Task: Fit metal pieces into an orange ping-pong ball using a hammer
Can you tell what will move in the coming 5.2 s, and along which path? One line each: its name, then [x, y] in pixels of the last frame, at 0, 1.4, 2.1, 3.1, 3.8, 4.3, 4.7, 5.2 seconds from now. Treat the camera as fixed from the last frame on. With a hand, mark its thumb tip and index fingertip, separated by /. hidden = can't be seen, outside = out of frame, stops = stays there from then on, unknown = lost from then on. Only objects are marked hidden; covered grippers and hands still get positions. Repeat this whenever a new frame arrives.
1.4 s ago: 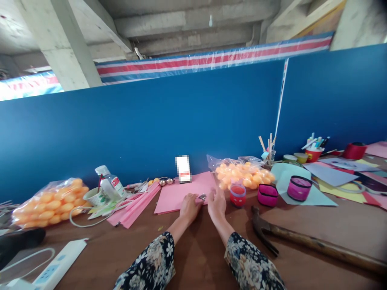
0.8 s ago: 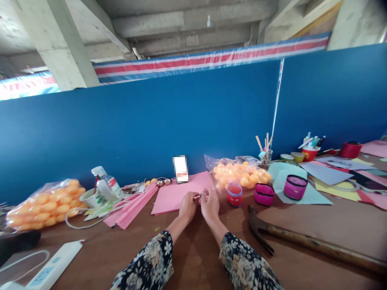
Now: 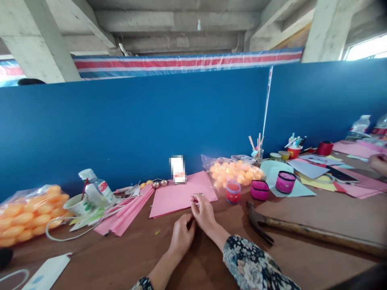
left hand: [194, 220]/[199, 216] [176, 212]/[179, 208] [176, 212]/[179, 209] [176, 213]/[178, 209] [176, 213]/[178, 210] [176, 212]/[178, 210] [177, 214]/[179, 209] [178, 215]/[179, 210]
right hand: [194, 203]/[191, 198] [182, 216]/[180, 214] [181, 216]/[180, 216] [182, 217]/[180, 217] [182, 217]/[180, 217] [182, 217]/[180, 216] [182, 215]/[181, 218] [182, 214]/[182, 219]

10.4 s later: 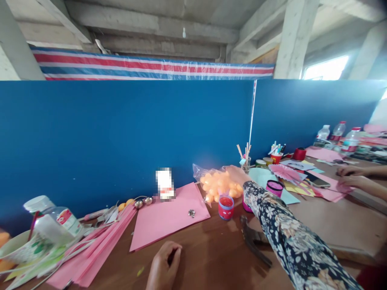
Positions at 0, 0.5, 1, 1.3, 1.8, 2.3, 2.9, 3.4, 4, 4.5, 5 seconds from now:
orange ping-pong ball: hidden [196, 187] [172, 241] [168, 240] [168, 243] [169, 245] [164, 244] [163, 241] [165, 240] [163, 238] [167, 241]
left hand: [181, 249]/[183, 253] [179, 249]/[182, 250] [166, 244]/[171, 234] [166, 247]/[167, 233] [160, 246]/[166, 236] [168, 254]/[169, 232] [160, 244]/[170, 239] [158, 244]/[169, 240] [160, 245]/[166, 234] [158, 243]/[163, 239] [159, 244]/[167, 240]
right hand: [229, 173]/[225, 170] [196, 186]/[197, 188] [177, 246]/[173, 228] [172, 249]/[168, 231] [168, 250]/[167, 238] [178, 236]/[173, 257] [176, 236]/[165, 260] [171, 242]/[166, 259] [170, 244]/[171, 259] [171, 245]/[171, 239] [172, 245]/[170, 232]

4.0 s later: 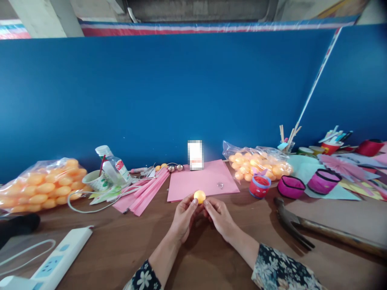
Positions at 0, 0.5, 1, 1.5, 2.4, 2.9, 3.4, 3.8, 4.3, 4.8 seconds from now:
left hand: [197, 200]/[200, 193] [194, 198]/[197, 197] [195, 199]/[200, 199] stops
right hand: [205, 201]/[205, 213] [206, 202]/[205, 198] [206, 203]/[204, 193] [206, 205]/[204, 193] [204, 206]/[202, 195] [204, 206]/[202, 195] [231, 179]/[228, 176] [225, 187]/[221, 185] stops

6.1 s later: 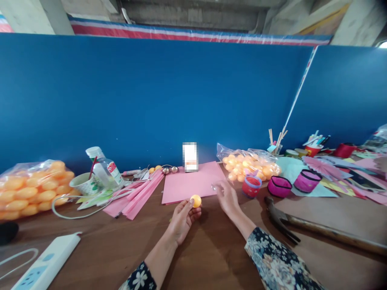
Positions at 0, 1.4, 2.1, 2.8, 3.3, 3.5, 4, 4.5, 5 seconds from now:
orange ping-pong ball: [195, 201] [191, 198] [188, 196] [192, 197] stops
left hand: [193, 201]/[196, 200] [193, 202]/[189, 193] [186, 197]/[189, 198] [193, 202]/[190, 196] [192, 203]/[189, 192] stops
right hand: [217, 187]/[214, 186] [201, 200]/[200, 200] [202, 198]/[203, 199] [199, 201]/[199, 202] [199, 201]/[198, 203] [199, 201]/[198, 204] stops

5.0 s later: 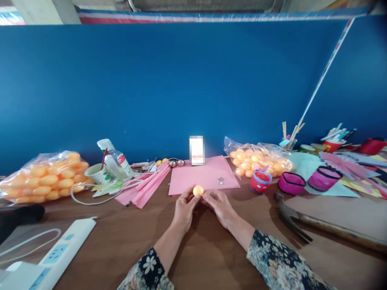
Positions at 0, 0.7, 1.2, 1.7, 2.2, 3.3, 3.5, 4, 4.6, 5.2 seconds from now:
left hand: [199, 196]/[194, 185] [200, 196]/[196, 184] [201, 196]/[198, 186] [199, 194]/[201, 189] [198, 193]/[203, 189] [195, 191]/[197, 190] stops
right hand: [205, 195]/[205, 199] [205, 195]/[205, 199] [205, 194]/[206, 196] [203, 196]/[203, 190] [202, 197]/[202, 190] [226, 182]/[223, 183] [226, 182]/[225, 184] stops

